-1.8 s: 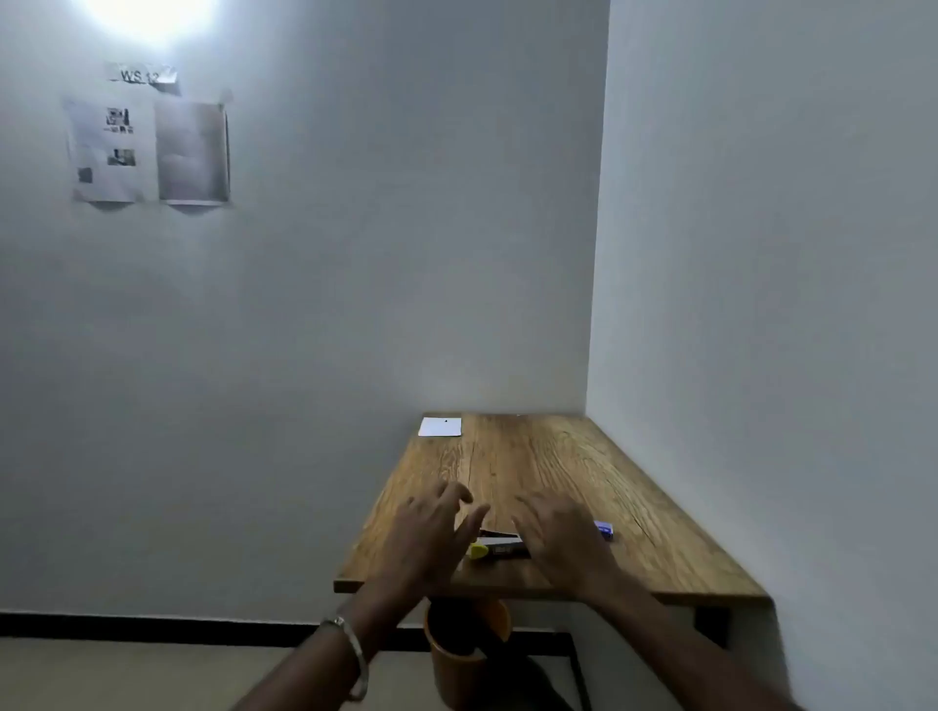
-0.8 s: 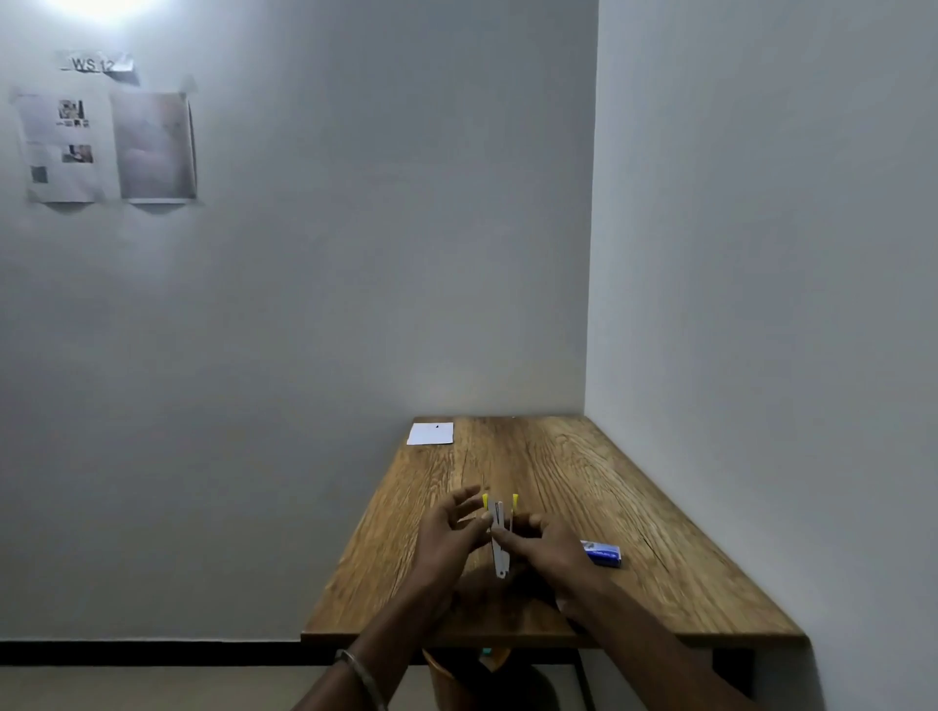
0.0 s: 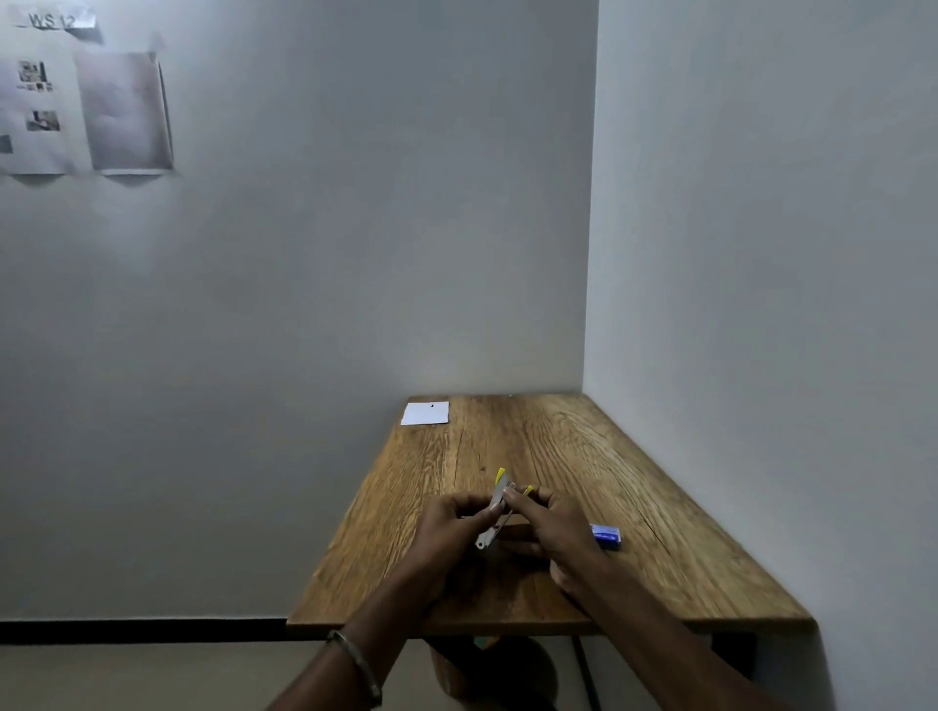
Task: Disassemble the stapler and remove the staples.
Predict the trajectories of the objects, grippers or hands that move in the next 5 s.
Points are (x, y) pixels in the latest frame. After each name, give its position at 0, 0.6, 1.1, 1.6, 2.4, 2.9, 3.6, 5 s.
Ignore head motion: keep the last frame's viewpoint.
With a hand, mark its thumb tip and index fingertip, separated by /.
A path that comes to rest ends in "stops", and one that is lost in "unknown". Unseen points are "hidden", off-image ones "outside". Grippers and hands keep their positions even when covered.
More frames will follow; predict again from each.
yellow and black metal stapler: (498, 507) (493, 519) (477, 537) (471, 540) (497, 537) (494, 537) (491, 539) (481, 540)
left hand: (500, 505)/(511, 507) (481, 495)/(481, 496) (459, 518)/(439, 492) (444, 547)/(441, 533) (489, 533)/(513, 521) (492, 518)/(490, 516) (482, 523)/(490, 519) (466, 540)/(466, 516)
right hand: (505, 494)/(498, 497) (513, 486)/(510, 489) (507, 509)/(507, 495) (513, 528)/(514, 517) (517, 528)/(508, 526) (515, 530)/(508, 525) stops

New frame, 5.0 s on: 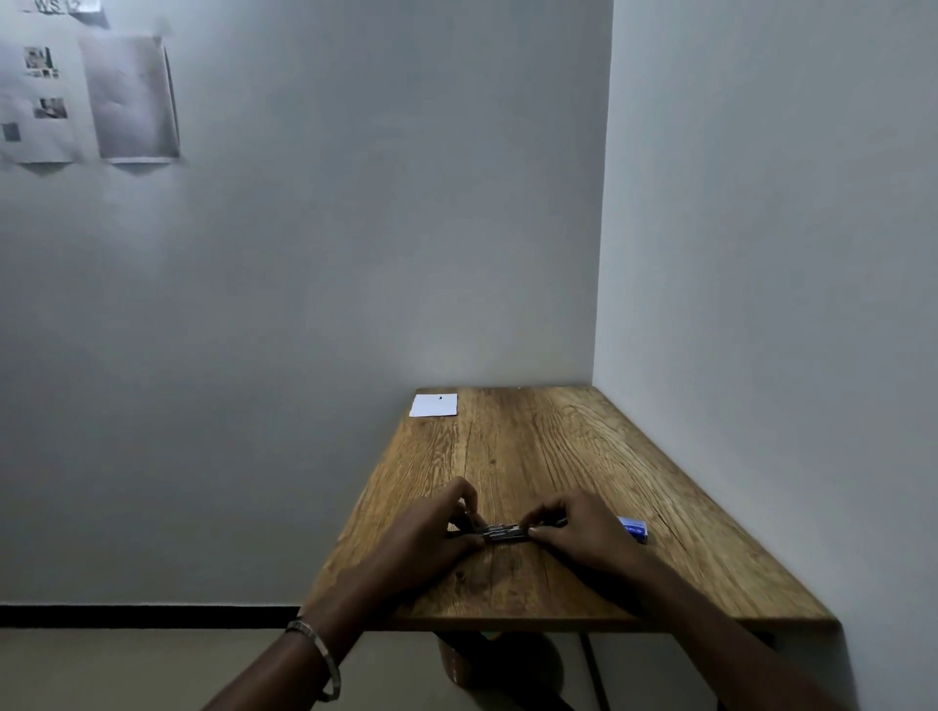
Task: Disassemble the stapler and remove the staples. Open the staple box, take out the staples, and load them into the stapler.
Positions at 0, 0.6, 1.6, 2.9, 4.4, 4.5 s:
yellow and black metal stapler: (492, 534) (486, 533) (498, 487) (499, 514) (477, 520) (477, 520)
blue staple box: (630, 528) (630, 528) (630, 528) (630, 528) (553, 556) (556, 556)
short gray staple strip: hidden hidden (551, 523) hidden (610, 486) (610, 486)
left hand: (478, 533)/(478, 509) (479, 533)/(477, 509) (499, 497)/(488, 472) (492, 517)/(492, 489) (545, 566)/(547, 533) (544, 561)/(545, 535)
right hand: (529, 529)/(517, 521) (537, 505)/(524, 492) (551, 481)/(519, 493) (602, 478)/(596, 468) (558, 565)/(540, 524) (568, 565)/(550, 522)

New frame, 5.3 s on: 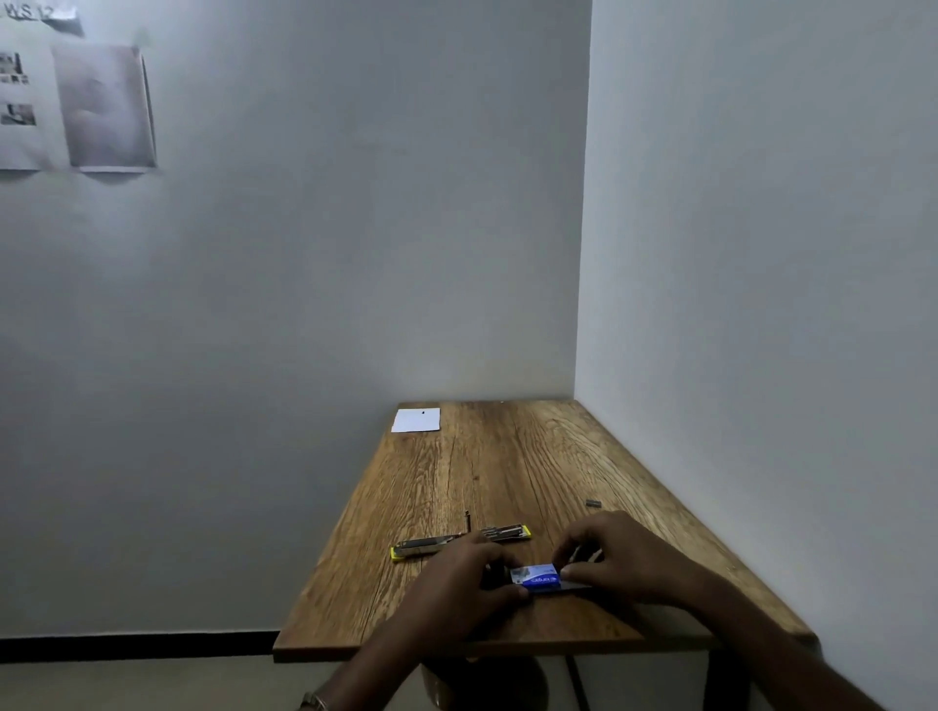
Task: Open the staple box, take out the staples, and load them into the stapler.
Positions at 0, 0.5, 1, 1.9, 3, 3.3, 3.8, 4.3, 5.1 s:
silver staple strip: hidden hidden (565, 558) (564, 553) (487, 530) (484, 528) (488, 529) hidden hidden
left hand: (526, 586)/(526, 556) (526, 586)/(525, 556) (525, 585)/(523, 555) (528, 585)/(526, 553) (456, 529)/(458, 517) stops
right hand: (560, 570)/(551, 563) (563, 572)/(555, 561) (565, 556)/(568, 547) (566, 558)/(558, 546) (487, 531)/(480, 504) (485, 530)/(479, 506) (491, 527)/(483, 511) (498, 535)/(481, 517) (525, 530)/(515, 527)

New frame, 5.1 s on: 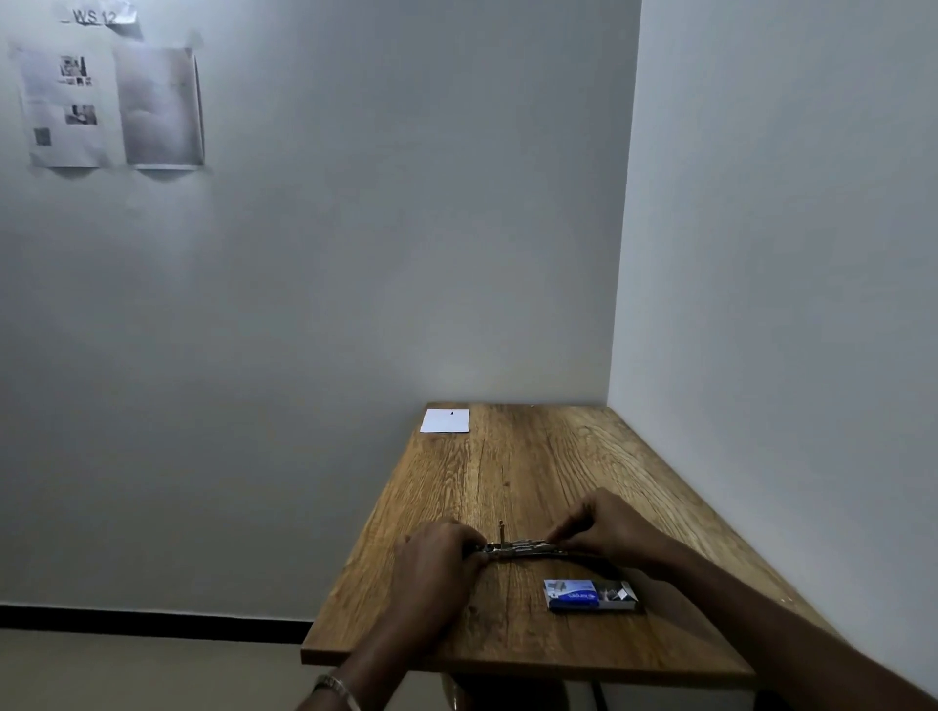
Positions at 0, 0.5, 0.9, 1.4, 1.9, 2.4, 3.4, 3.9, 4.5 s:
right hand: (560, 544)/(550, 540) (553, 545)/(547, 539) (551, 543)/(547, 538) (530, 545)/(527, 539) (534, 531)/(528, 531) (529, 541)/(520, 524) (537, 551)/(523, 543) (565, 531)/(555, 526) (528, 535)/(521, 527)

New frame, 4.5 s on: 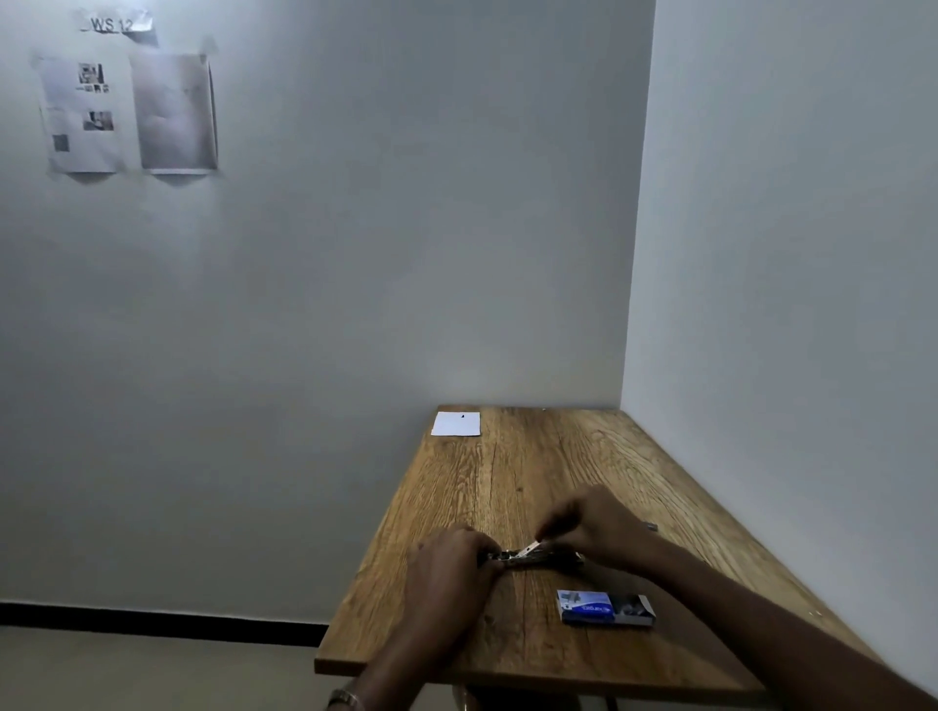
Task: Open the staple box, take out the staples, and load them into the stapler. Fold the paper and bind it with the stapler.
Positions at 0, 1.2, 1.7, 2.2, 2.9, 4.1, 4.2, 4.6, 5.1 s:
yellow and black metal stapler: (513, 559) (517, 560) (545, 543) (546, 539) (517, 509) (587, 478) (591, 480) (603, 510) (617, 546)
left hand: (506, 551)/(506, 539) (489, 563)/(482, 550) (544, 535)/(543, 504) (552, 564)/(555, 523) (540, 535)/(511, 505) (461, 481)/(491, 506) (459, 481)/(490, 505) (460, 479)/(490, 503) (470, 481)/(497, 504)
right hand: (543, 543)/(536, 534) (572, 558)/(564, 552) (573, 559)/(565, 554) (567, 550)/(563, 556) (515, 470)/(505, 504) (595, 438)/(559, 465) (603, 437)/(558, 461) (586, 514)/(582, 514) (600, 558)/(585, 517)

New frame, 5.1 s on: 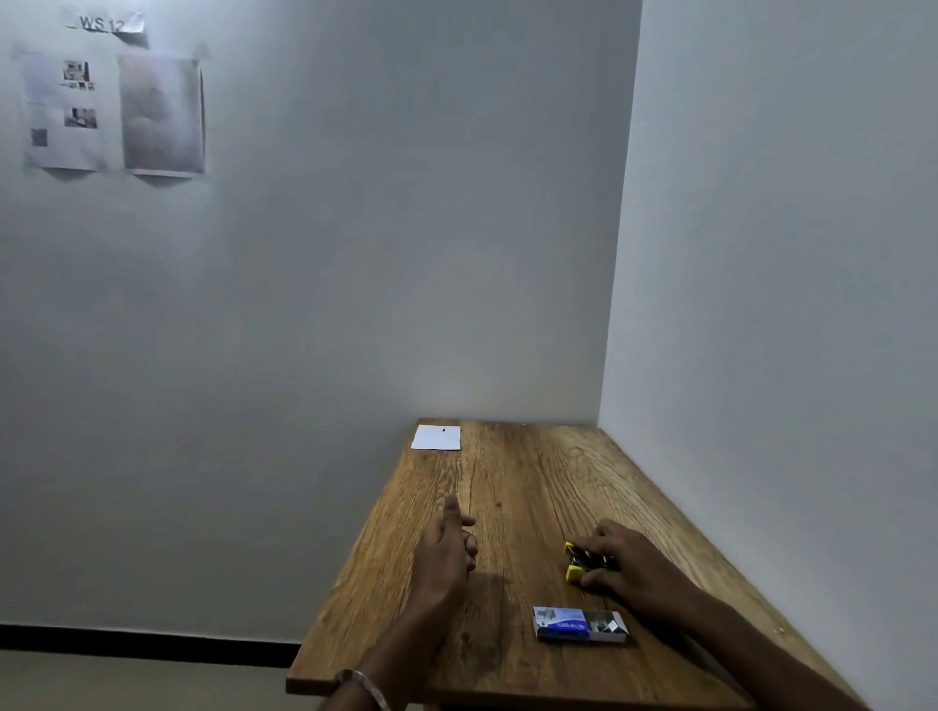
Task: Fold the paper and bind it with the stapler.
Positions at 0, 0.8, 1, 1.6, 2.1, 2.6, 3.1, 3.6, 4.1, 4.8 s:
white sheet of paper: (437, 437) (437, 437) (437, 437) (437, 437) (437, 435) (443, 457) (450, 502) (453, 524) stops
left hand: (450, 495)/(476, 519) (474, 483)/(481, 505) (469, 477)/(461, 478) (449, 454)/(435, 432) (440, 449)/(427, 460) (444, 475)/(431, 490) (449, 529)/(439, 535) (447, 551)/(440, 554) (438, 548)/(442, 537) (429, 530)/(427, 537)
right hand: (575, 574)/(562, 533) (499, 529)/(496, 486) (478, 506)/(475, 466) (452, 459)/(455, 433) (453, 455)/(460, 459) (463, 479)/(471, 490) (480, 530)/(493, 540) (487, 555)/(507, 562) (498, 546)/(488, 543) (485, 532)/(489, 531)

